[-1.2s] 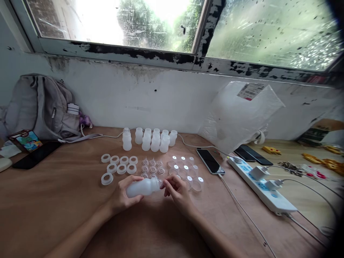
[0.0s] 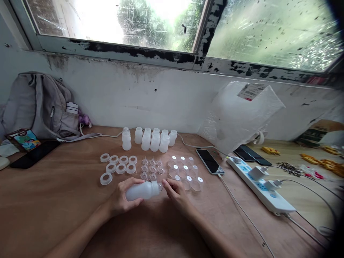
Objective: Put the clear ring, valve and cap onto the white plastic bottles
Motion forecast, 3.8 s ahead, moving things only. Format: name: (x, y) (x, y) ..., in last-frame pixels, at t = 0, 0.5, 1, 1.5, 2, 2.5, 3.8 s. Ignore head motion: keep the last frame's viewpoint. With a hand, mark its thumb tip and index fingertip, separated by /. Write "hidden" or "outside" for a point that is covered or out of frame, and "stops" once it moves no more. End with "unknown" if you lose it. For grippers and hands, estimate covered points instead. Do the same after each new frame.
white plastic bottle: (139, 191) (144, 195) (141, 203) (137, 186) (136, 183) (137, 190) (140, 203)
clear ring with fitted teat: (156, 188) (158, 185) (153, 187) (149, 177) (148, 177) (153, 186) (158, 201)
clear dome cap: (187, 183) (187, 183) (187, 183) (178, 181) (172, 179) (157, 186) (164, 201)
left hand: (141, 198)/(145, 183) (150, 207)/(151, 186) (146, 214)/(150, 200) (142, 196)/(141, 176) (137, 189)/(138, 174) (139, 197)/(144, 180) (145, 213)/(147, 194)
right hand: (163, 181)/(171, 194) (159, 190)/(157, 181) (145, 183)/(147, 181) (149, 176)/(152, 172) (172, 177)/(172, 173) (161, 176)/(159, 185) (168, 189)/(162, 201)

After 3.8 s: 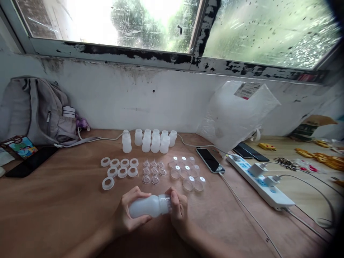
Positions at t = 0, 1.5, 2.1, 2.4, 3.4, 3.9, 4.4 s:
white plastic bottle: (145, 207) (137, 142) stops
clear ring with fitted teat: (164, 204) (137, 133) (136, 135) stops
clear dome cap: (169, 204) (137, 130) stops
clear screw ring: (133, 171) (133, 171) (133, 171) (133, 171) (134, 174) (140, 178) (151, 176)
left hand: (151, 216)/(152, 197) (125, 175)/(128, 170) (132, 179)/(134, 172) (132, 178)/(134, 175) (133, 179)/(135, 175) (139, 183)/(137, 183) (152, 183)/(151, 178)
right hand: (173, 191)/(167, 204) (138, 135)/(136, 129) (135, 135)/(135, 131) (136, 135)/(135, 130) (135, 136)/(135, 129) (153, 171)/(151, 170) (159, 181)/(161, 178)

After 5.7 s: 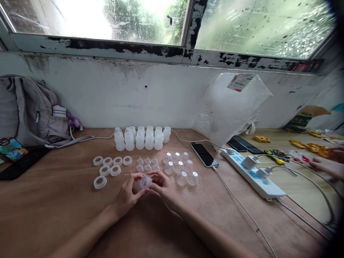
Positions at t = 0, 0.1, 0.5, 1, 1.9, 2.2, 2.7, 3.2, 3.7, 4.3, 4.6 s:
clear silicone teat valve: (147, 182) (148, 182) (147, 182) (146, 182) (146, 181) (146, 182) (146, 182) (146, 180) (144, 189) stops
left hand: (146, 189)/(143, 179) (147, 190)/(143, 181) (144, 185)/(146, 179) (144, 183)/(146, 180) (144, 183)/(144, 181) (143, 183)/(144, 181) (142, 183)/(141, 183) (141, 181)/(143, 180) (144, 189)/(145, 183) stops
right hand: (149, 184)/(149, 175) (150, 184)/(150, 175) (151, 184)/(150, 175) (150, 181)/(150, 175) (148, 183)/(147, 176) (147, 183)/(148, 177) (148, 185)/(150, 178) (152, 182)/(149, 176) (147, 187)/(144, 182) (150, 191)/(147, 186) (150, 192)/(146, 186)

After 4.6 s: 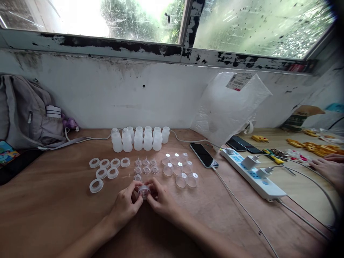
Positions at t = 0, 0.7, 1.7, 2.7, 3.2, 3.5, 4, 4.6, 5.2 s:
clear screw ring: (144, 191) (143, 192) (142, 189) (138, 190) (150, 196) (151, 196) (149, 187) (147, 178) (148, 178)
clear silicone teat valve: (144, 193) (143, 193) (142, 192) (143, 189) (153, 191) (153, 190) (152, 184) (152, 178) (153, 177)
white plastic bottle: (138, 142) (138, 142) (138, 142) (138, 142) (138, 142) (139, 143) (121, 168) (125, 178) (132, 186)
left hand: (143, 194)/(144, 188) (143, 195)/(144, 190) (138, 192)/(141, 188) (142, 194)/(142, 183) (138, 146)/(138, 139) (142, 142)/(139, 140) (117, 162)/(118, 160) (132, 185)/(125, 168) (135, 194)/(136, 178)
right hand: (148, 195)/(145, 190) (147, 194)/(145, 191) (144, 195)/(144, 186) (148, 183)/(150, 187) (151, 180)/(159, 188) (152, 181)/(160, 188) (154, 177)/(158, 184) (156, 176)/(155, 175) (157, 175)/(157, 173)

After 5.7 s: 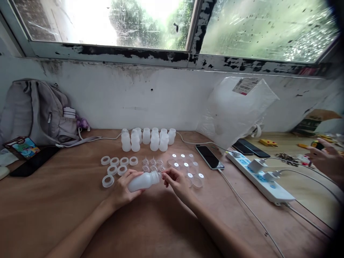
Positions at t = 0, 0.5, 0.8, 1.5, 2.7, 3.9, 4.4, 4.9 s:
clear screw ring: (155, 177) (155, 181) (156, 182) (156, 179) (158, 173) (157, 176) (158, 176) (160, 186)
clear silicone teat valve: (160, 176) (161, 180) (161, 182) (162, 176) (163, 170) (162, 173) (162, 175) (166, 186)
white plastic bottle: (140, 182) (141, 185) (142, 186) (143, 190) (146, 184) (143, 182) (143, 181) (144, 187)
clear dome cap: (174, 167) (174, 167) (174, 167) (174, 167) hidden (164, 172) (162, 175) (167, 186)
left hand: (143, 188)/(144, 173) (143, 191)/(145, 175) (143, 191)/(146, 176) (145, 183)/(151, 187) (151, 191)/(149, 176) (145, 187)/(145, 173) (143, 187)/(145, 173) (145, 194)/(145, 181)
right hand: (163, 173)/(163, 177) (163, 173)/(167, 186) (162, 174)/(167, 188) (162, 180)/(159, 170) (168, 172)/(165, 166) (168, 171)/(167, 168) (168, 169)/(165, 169) (168, 176)/(165, 184)

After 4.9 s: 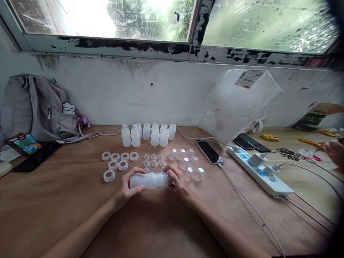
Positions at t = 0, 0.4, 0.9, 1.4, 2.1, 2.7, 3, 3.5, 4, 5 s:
clear screw ring: (161, 180) (165, 183) (167, 187) (166, 191) (161, 184) (158, 179) (158, 177) (157, 175) (148, 131) (144, 130)
clear silicone teat valve: (166, 180) (169, 183) (171, 187) (171, 190) (164, 184) (162, 178) (162, 176) (162, 174) (149, 126) (145, 126)
white plastic bottle: (144, 181) (148, 189) (149, 193) (148, 195) (145, 187) (145, 182) (147, 184) (146, 182) (144, 140) (143, 139)
clear dome cap: (167, 180) (171, 182) (172, 187) (172, 190) (165, 184) (162, 179) (162, 176) (162, 174) (149, 126) (144, 126)
left hand: (145, 187)/(146, 175) (147, 196)/(150, 186) (147, 201)/(150, 192) (148, 203)/(148, 194) (149, 190)/(145, 184) (143, 179)/(144, 173) (149, 189)/(151, 176) (148, 187)/(150, 172) (138, 176)/(141, 166) (126, 169)/(127, 161)
right hand: (168, 170)/(165, 178) (170, 170)/(169, 180) (173, 175)/(170, 185) (172, 181)/(169, 191) (166, 177)/(164, 184) (164, 171)/(162, 177) (164, 171)/(162, 170) (166, 168)/(165, 167) (146, 126)/(147, 123) (143, 127)/(145, 125)

